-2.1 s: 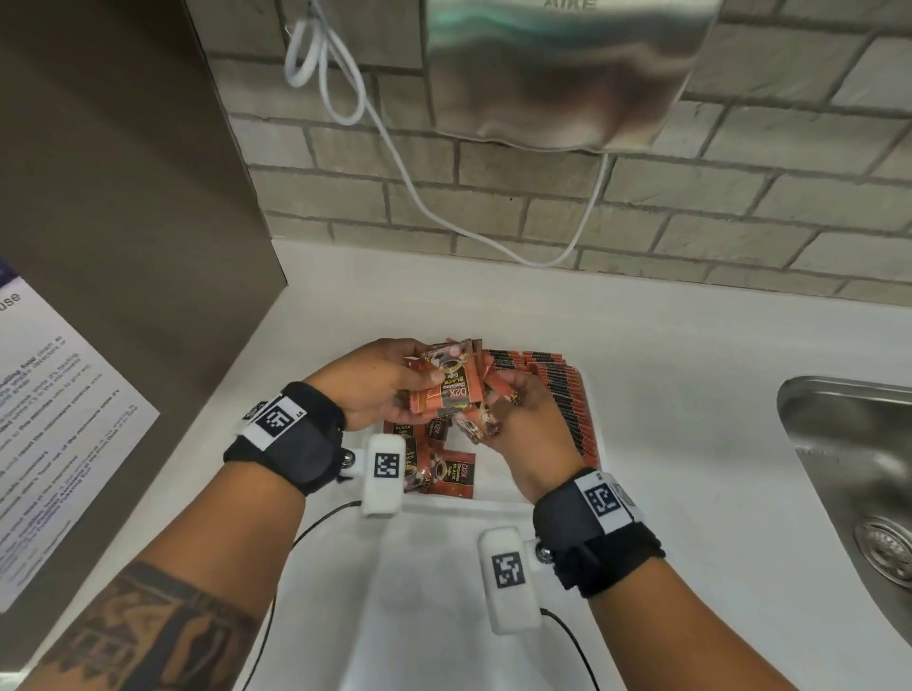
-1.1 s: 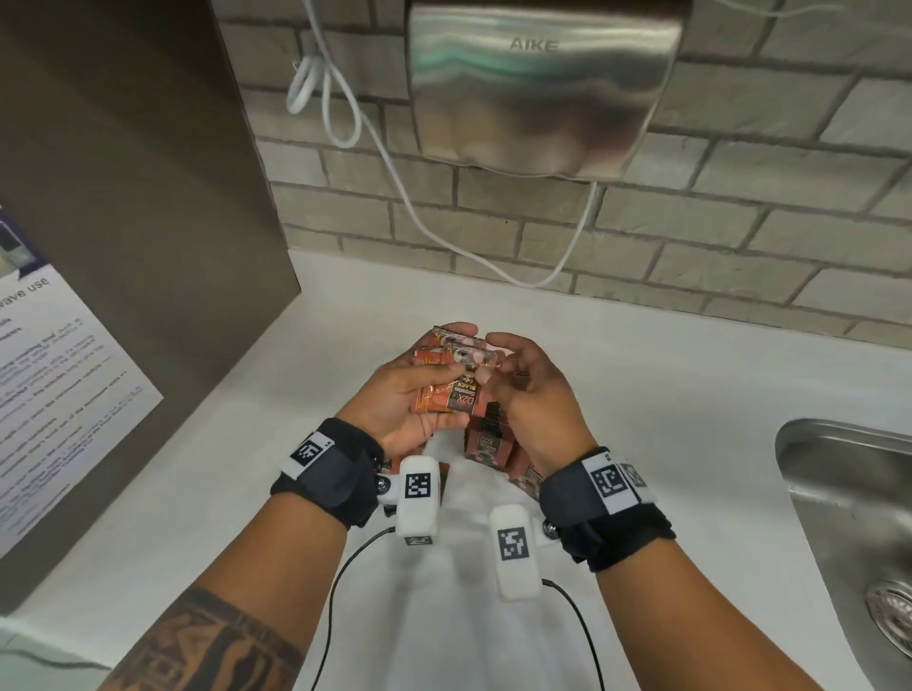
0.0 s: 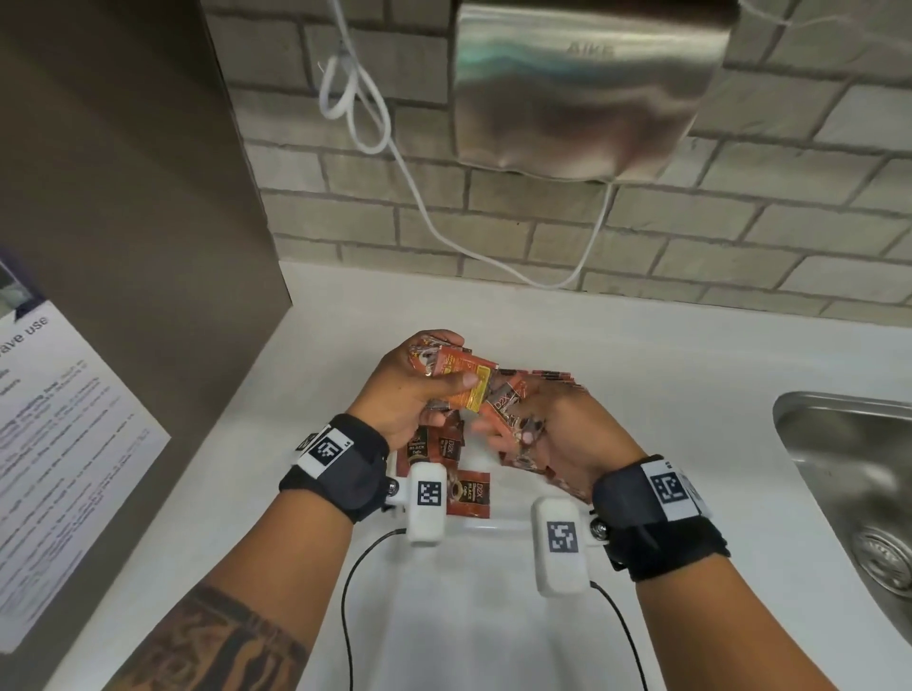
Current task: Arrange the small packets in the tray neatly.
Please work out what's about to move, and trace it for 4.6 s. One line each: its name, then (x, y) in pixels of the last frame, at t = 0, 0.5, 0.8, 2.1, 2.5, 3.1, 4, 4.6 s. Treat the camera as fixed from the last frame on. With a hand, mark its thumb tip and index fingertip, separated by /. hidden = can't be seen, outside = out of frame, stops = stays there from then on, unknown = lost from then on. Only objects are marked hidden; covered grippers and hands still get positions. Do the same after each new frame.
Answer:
bunch of orange coffee packets: (462, 380) (504, 383) (511, 381) (503, 407) (499, 401) (496, 397) (496, 391) (504, 392)
left hand: (476, 375)/(465, 347) (514, 353)/(508, 355) (486, 337)/(496, 352) (522, 420)/(515, 389) (491, 402)/(501, 368) (517, 401)/(499, 372) (501, 394)/(495, 369) (513, 394)/(503, 354)
right hand: (506, 411)/(486, 390) (514, 389)/(525, 359) (537, 386)/(534, 359) (504, 448)/(502, 395) (542, 415)/(515, 377) (537, 396)/(552, 375) (520, 398)/(517, 358) (500, 407)/(487, 379)

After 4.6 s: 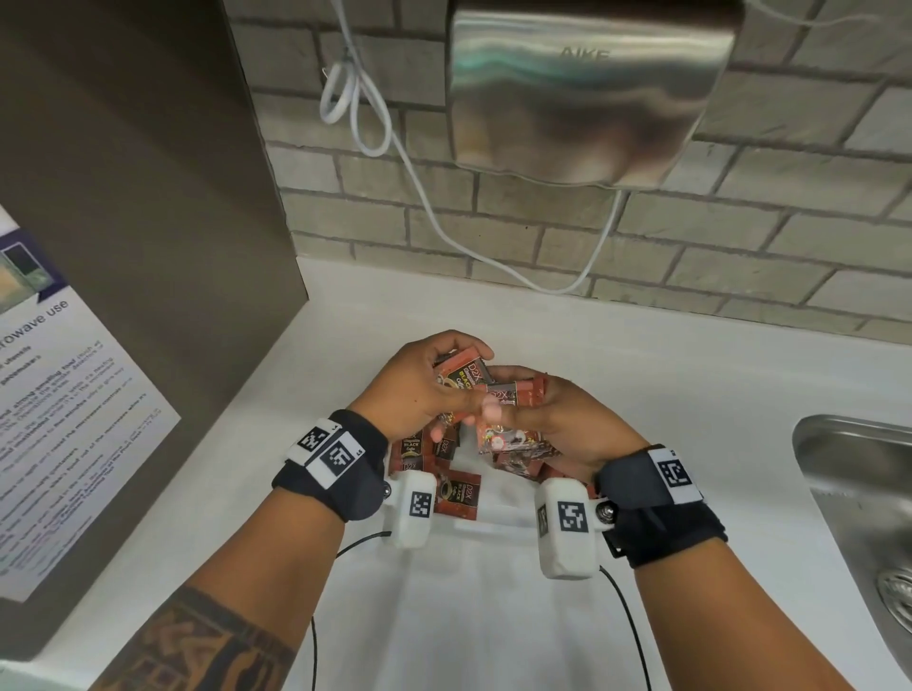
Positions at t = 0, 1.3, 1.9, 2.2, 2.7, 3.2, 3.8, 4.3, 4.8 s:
bunch of orange coffee packets: (487, 396) (492, 395) (495, 388) (511, 398) (516, 433) (499, 402) (485, 391) (493, 388) (499, 403)
left hand: (495, 398)/(490, 358) (480, 358)/(488, 350) (484, 368)/(488, 368) (500, 399)/(518, 337) (520, 467)/(554, 389) (509, 456)/(527, 337) (519, 386)/(528, 358) (529, 413)/(530, 371) (525, 432)/(524, 388)
right hand: (479, 411)/(475, 382) (470, 412)/(475, 366) (469, 411)/(478, 364) (482, 416)/(475, 387) (485, 411)/(478, 398) (491, 399)/(498, 391) (507, 402)/(530, 370) (522, 374)/(520, 368) (524, 389)/(520, 389)

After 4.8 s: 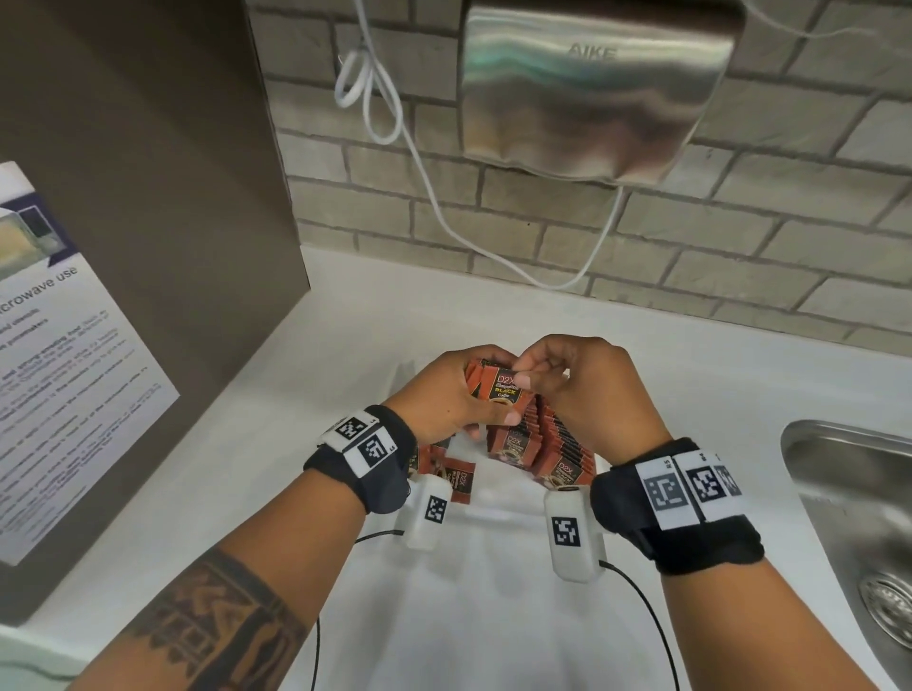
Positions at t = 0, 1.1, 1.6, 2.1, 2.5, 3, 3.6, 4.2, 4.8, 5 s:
bunch of orange coffee packets: (497, 388) (506, 465) (497, 456) (495, 418) (500, 415) (489, 446) (506, 466) (507, 405) stops
orange coffee packet: hidden hidden hidden hidden (512, 420) (516, 453) (530, 457) (520, 451) stops
left hand: (521, 416)/(522, 374) (519, 493)/(497, 483) (489, 474)/(493, 469) (518, 451)/(520, 424) (515, 454)/(518, 412) (506, 470)/(500, 461) (515, 496)/(501, 480) (526, 445)/(535, 419) (527, 426)/(532, 408) (526, 430)/(530, 400)
right hand: (522, 373)/(518, 373) (531, 446)/(524, 441) (536, 427)/(531, 421) (521, 418)/(519, 407) (534, 407)/(532, 408) (524, 447)/(524, 446) (534, 436)/(537, 435) (530, 411)/(531, 397) (532, 406)/(530, 401) (538, 399)/(531, 387)

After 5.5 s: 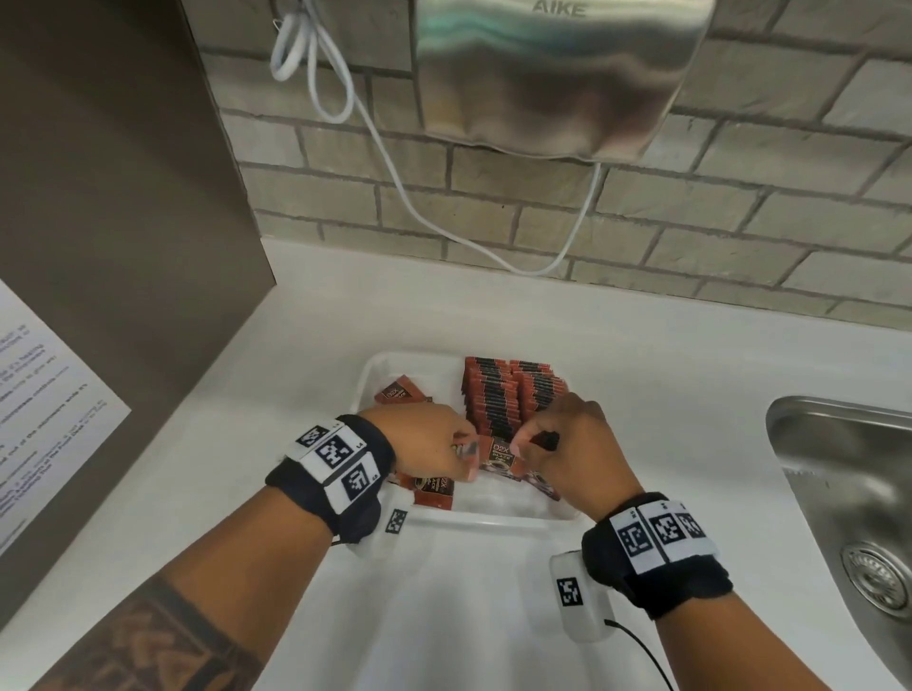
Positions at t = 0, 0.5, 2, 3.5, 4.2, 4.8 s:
bunch of orange coffee packets: (466, 452) (490, 468) (442, 418) (468, 442) (410, 394) hidden
orange coffee packet: hidden hidden hidden hidden (467, 329) (438, 362)
left hand: (475, 473)/(464, 464) (496, 501)/(476, 485) (479, 442)/(467, 439) (470, 462)/(476, 467) (413, 399)/(419, 398) (425, 424)/(433, 406)
right hand: (518, 450)/(514, 451) (510, 451)/(508, 448) (516, 450)/(512, 451) (527, 436)/(525, 429) (504, 330)/(499, 331) (464, 342)/(465, 341)

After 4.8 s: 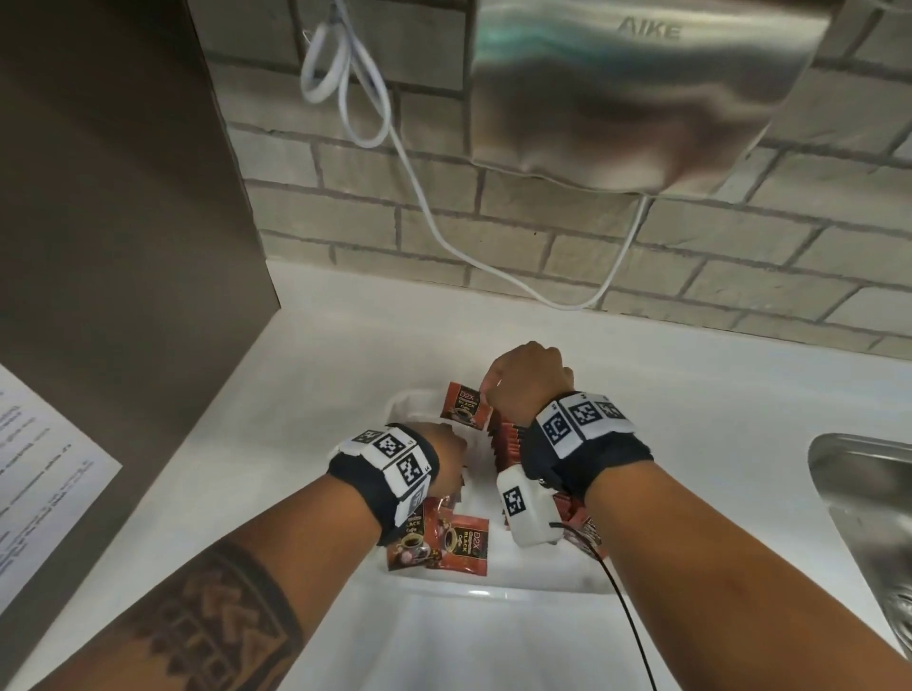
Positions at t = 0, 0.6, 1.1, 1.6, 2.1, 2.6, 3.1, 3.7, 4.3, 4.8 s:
bunch of orange coffee packets: hidden hidden hidden (449, 384) (432, 471) (444, 458) (431, 458) (456, 400) hidden hidden
orange coffee packet: hidden hidden hidden (453, 382) (470, 411) (464, 408) (466, 409) hidden hidden hidden
orange coffee packet: hidden hidden hidden hidden hidden hidden hidden (457, 401) (470, 418) (468, 411)
left hand: (454, 475)/(459, 451) (446, 470)/(448, 463) (435, 450)/(444, 451) (485, 413)/(485, 392) (475, 453)/(463, 463) (474, 448)/(463, 457) (463, 459)/(456, 460) (459, 440)/(474, 431) (449, 427)/(430, 432) (478, 454)/(450, 463)
right hand: (495, 383)/(494, 379) (498, 393)/(498, 390) (488, 375)/(485, 368) (465, 381)/(472, 378) (492, 391)/(483, 403) (486, 396)/(473, 408) (494, 396)/(474, 410) (480, 398)/(474, 402) (490, 409)/(482, 415) (490, 402)/(476, 412)

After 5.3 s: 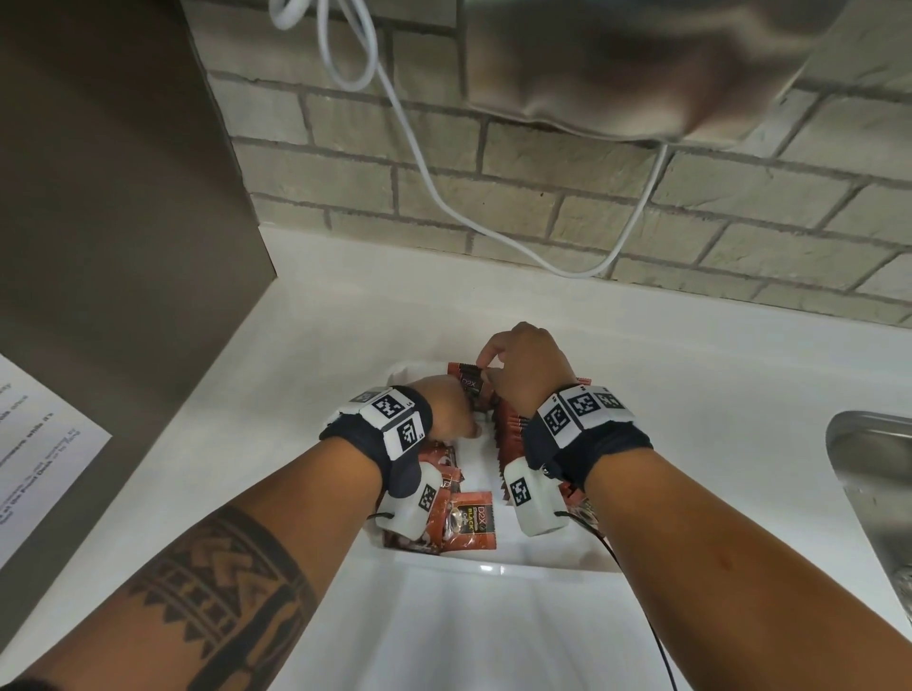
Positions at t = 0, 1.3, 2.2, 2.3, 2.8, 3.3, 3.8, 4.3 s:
small handful of orange coffee packets: (430, 519) (418, 525) (421, 405) (433, 396) (472, 389) (462, 394) (460, 398) (482, 445)
orange coffee packet: (469, 520) hidden (494, 432) (503, 418) (524, 407) (531, 433) (533, 421) (565, 381)
left hand: (477, 423)/(444, 438) (410, 499)/(425, 485) (417, 395)/(416, 390) (428, 383)/(433, 376) (460, 368)/(468, 360) (455, 384)/(446, 357) (458, 392)/(448, 362) (464, 421)/(479, 412)
right hand: (486, 370)/(479, 369) (451, 516)/(448, 496) (509, 400)/(509, 408) (526, 397)/(517, 401) (541, 375)/(525, 385) (508, 426)/(537, 387) (523, 413)/(544, 388) (540, 379)/(551, 355)

